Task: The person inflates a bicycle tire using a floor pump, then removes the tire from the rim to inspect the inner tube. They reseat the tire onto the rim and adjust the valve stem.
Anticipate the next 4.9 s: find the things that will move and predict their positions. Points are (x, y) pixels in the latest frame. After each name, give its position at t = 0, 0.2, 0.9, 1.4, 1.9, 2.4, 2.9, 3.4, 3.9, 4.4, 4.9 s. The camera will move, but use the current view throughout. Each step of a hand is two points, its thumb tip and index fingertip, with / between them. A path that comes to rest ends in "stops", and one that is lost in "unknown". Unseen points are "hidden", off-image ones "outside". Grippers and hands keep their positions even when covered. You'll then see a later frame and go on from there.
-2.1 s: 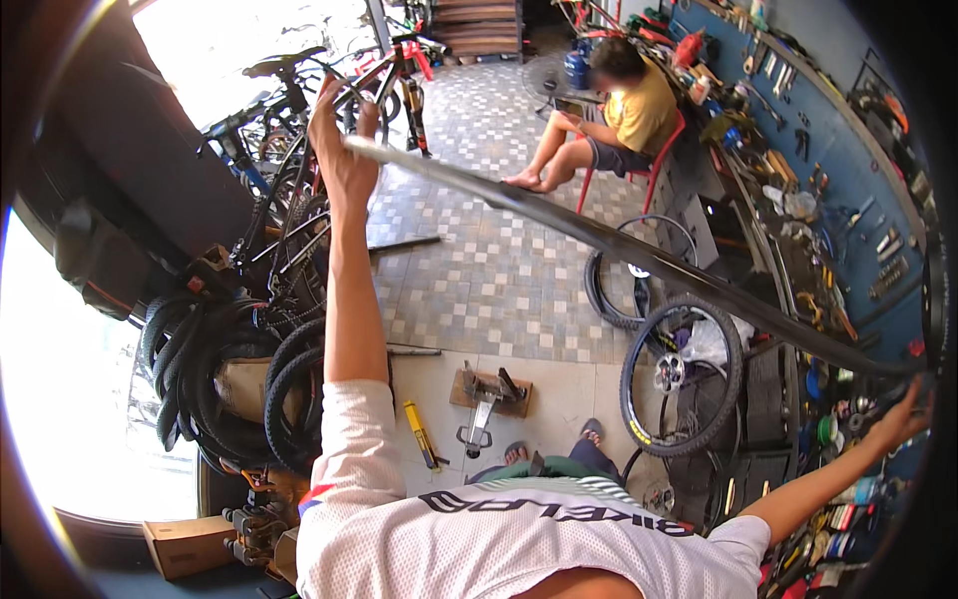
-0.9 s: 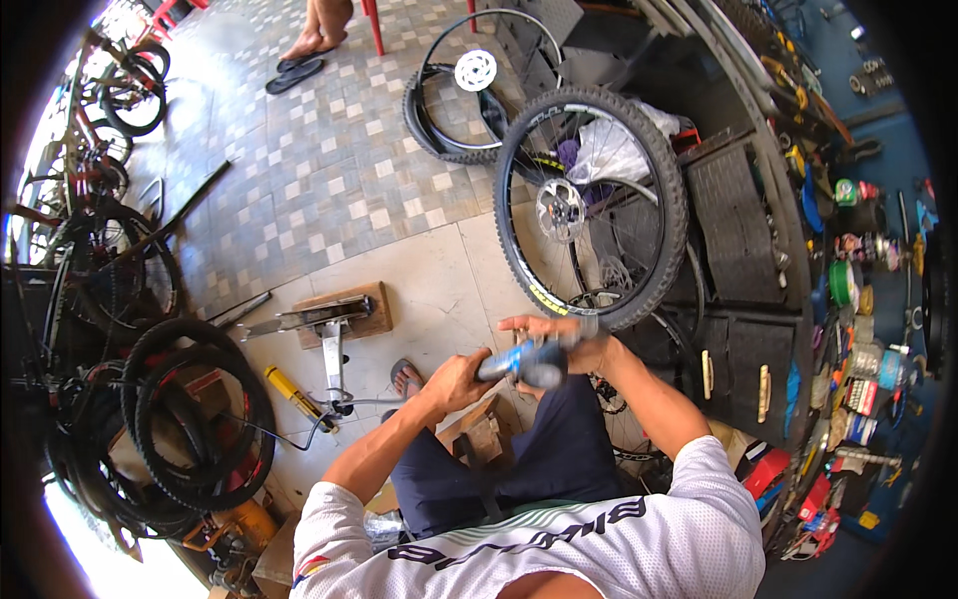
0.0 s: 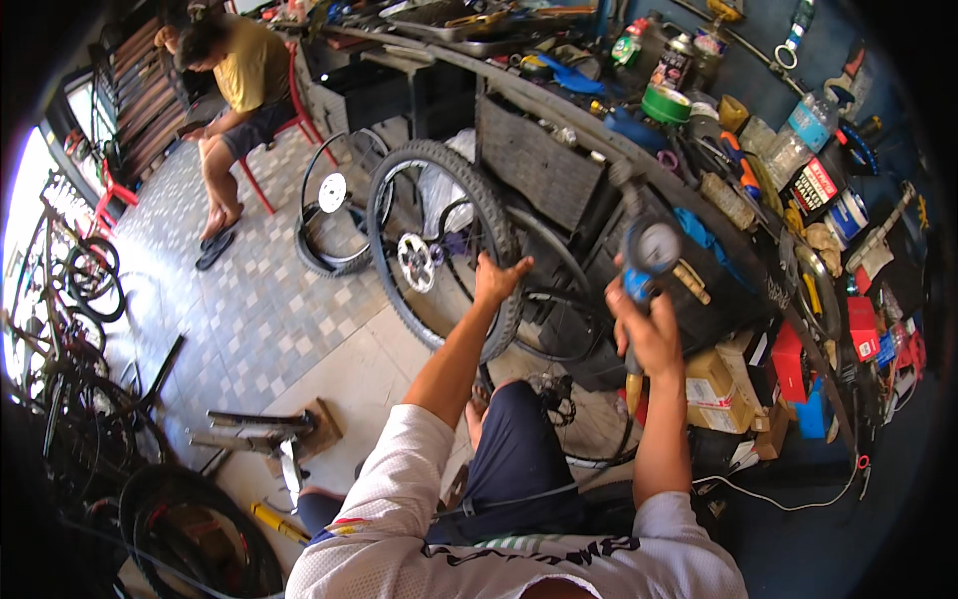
bicycle wheel with knobby black tire: (440, 252) (452, 250) (333, 338) (330, 359) (334, 389) (336, 386) (346, 379) (340, 385) stops
blue tire inflator with gauge and hose: (641, 282) (602, 297) (474, 338) (423, 400) (396, 436) (403, 417) (410, 422) (386, 443) (369, 438) (370, 441) (367, 446)
left hand: (532, 260)/(482, 250) (534, 272)/(494, 258) (302, 298)/(311, 315) (321, 427)/(286, 414) (246, 375)/(263, 370) (308, 433)/(315, 438) (319, 417)/(323, 426) (284, 394)/(300, 406) (287, 369)/(264, 382) (290, 374)/(266, 383) (292, 375)/(267, 384)
right hand: (614, 291)/(617, 281) (584, 317)/(578, 300) (470, 363)/(469, 352) (428, 421)/(423, 407) (405, 455)/(395, 445) (409, 436)/(403, 427) (416, 439)/(411, 428) (396, 460)/(388, 452) (377, 456)/(373, 453) (378, 460)/(370, 456) (375, 467)/(368, 461)

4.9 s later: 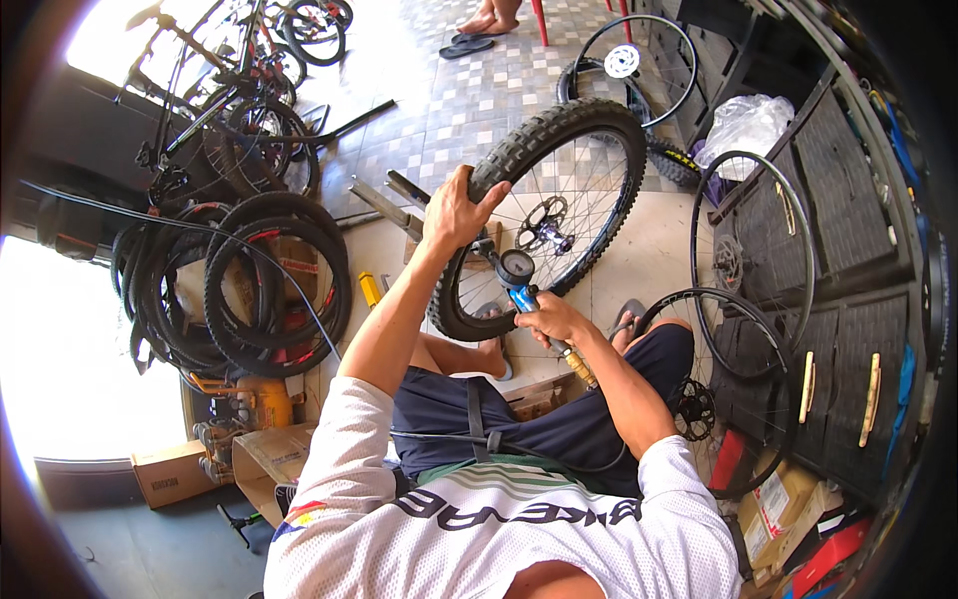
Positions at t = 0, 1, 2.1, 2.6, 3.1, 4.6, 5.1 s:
left hand: (508, 186)/(471, 178) (503, 191)/(468, 181) (500, 206)/(470, 179) (498, 206)/(469, 178) (476, 162)/(490, 206) (444, 198)/(447, 230) (445, 198)/(444, 232)

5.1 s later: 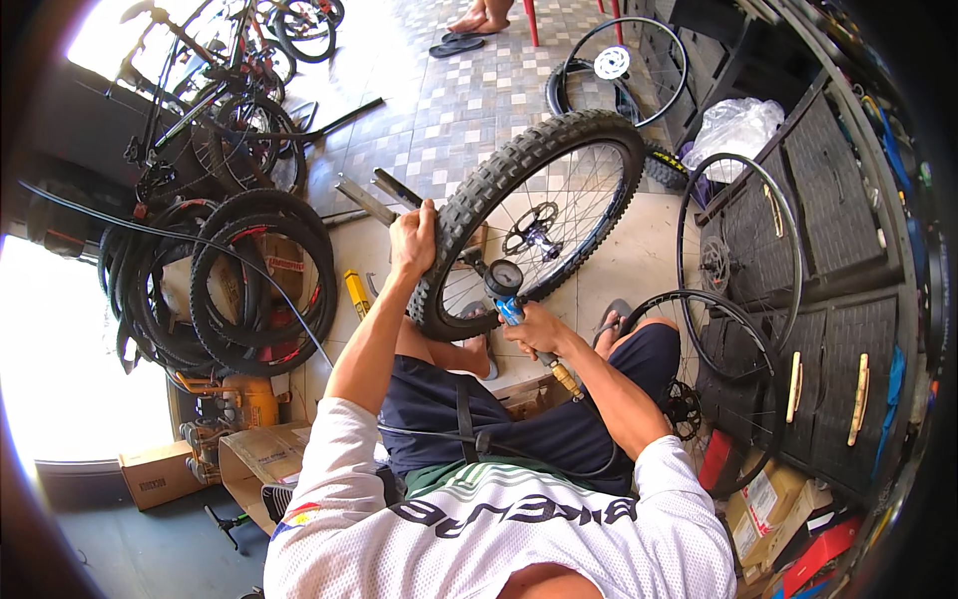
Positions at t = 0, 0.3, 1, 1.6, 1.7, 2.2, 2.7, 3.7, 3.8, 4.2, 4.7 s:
left hand: (430, 197)/(429, 232) (421, 219)/(432, 253) (420, 216)/(436, 247) (448, 280)/(401, 287) (447, 273)/(407, 284) (436, 274)/(411, 284) (450, 231)/(415, 220) (480, 183)/(445, 203) stops

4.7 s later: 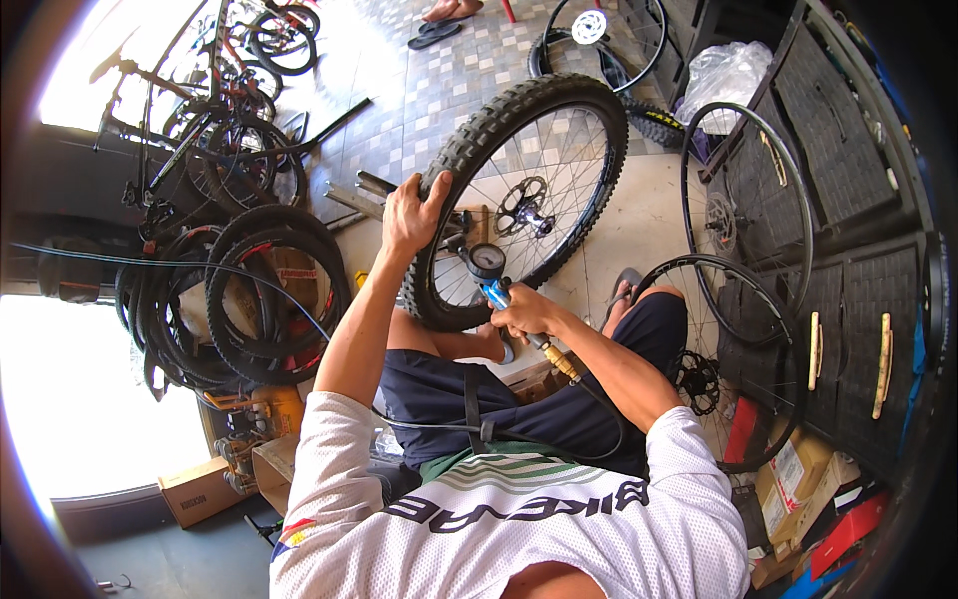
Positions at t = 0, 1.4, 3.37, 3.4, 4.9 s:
left hand: (448, 173)/(421, 196) (458, 205)/(424, 192) (458, 209)/(423, 191) (458, 211)/(423, 195) (456, 203)/(426, 185)

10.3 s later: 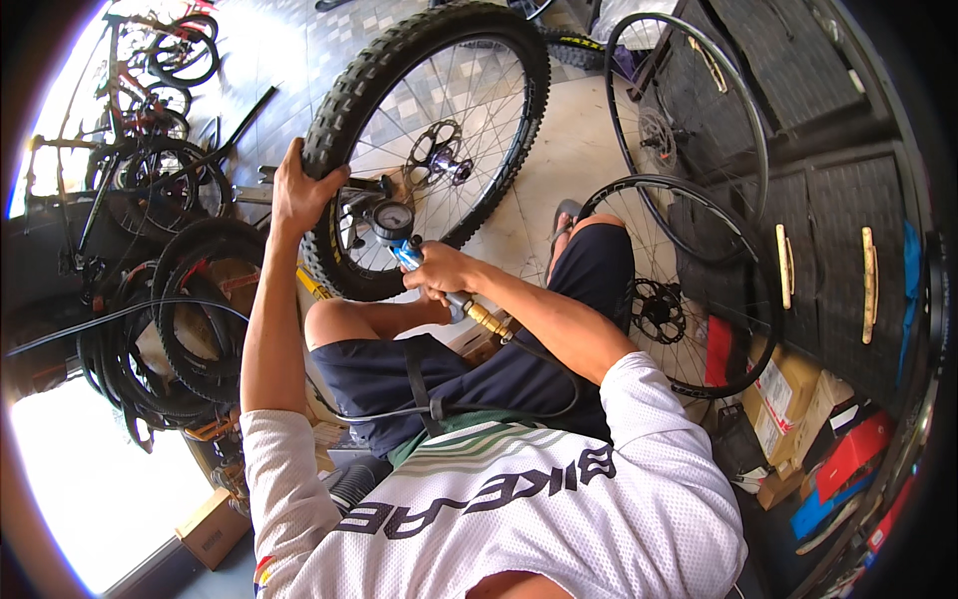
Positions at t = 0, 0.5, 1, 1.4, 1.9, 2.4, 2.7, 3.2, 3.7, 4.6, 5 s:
bicycle wheel with knobby black tire: (428, 153) (429, 151) (425, 152) (430, 149) (425, 152) (419, 154) (419, 153) (416, 151) (411, 156) (456, 210) (466, 207)
blue tire inflator with gauge and hose: (406, 253) (401, 259) (398, 260) (405, 257) (403, 257) (410, 260) (410, 268) (414, 262) (465, 215) (696, 303) hidden
left hand: (344, 168)/(312, 150) (337, 180)/(307, 159) (332, 186)/(302, 159) (343, 174)/(302, 150) (339, 174)/(309, 159) (346, 179)/(311, 168) (346, 195)/(312, 179) (350, 181)/(315, 166) (367, 162)/(328, 147) (520, 255)/(502, 220) (525, 268)/(514, 237)
right hand: (405, 285)/(410, 279) (401, 293)/(414, 287) (398, 295)/(405, 287) (404, 288)/(412, 281) (402, 292)/(403, 281) (408, 290)/(410, 280) (412, 296)/(411, 286) (409, 292)/(411, 283) (456, 241)/(456, 235) (707, 247)/(691, 245) (708, 244)/(695, 242)

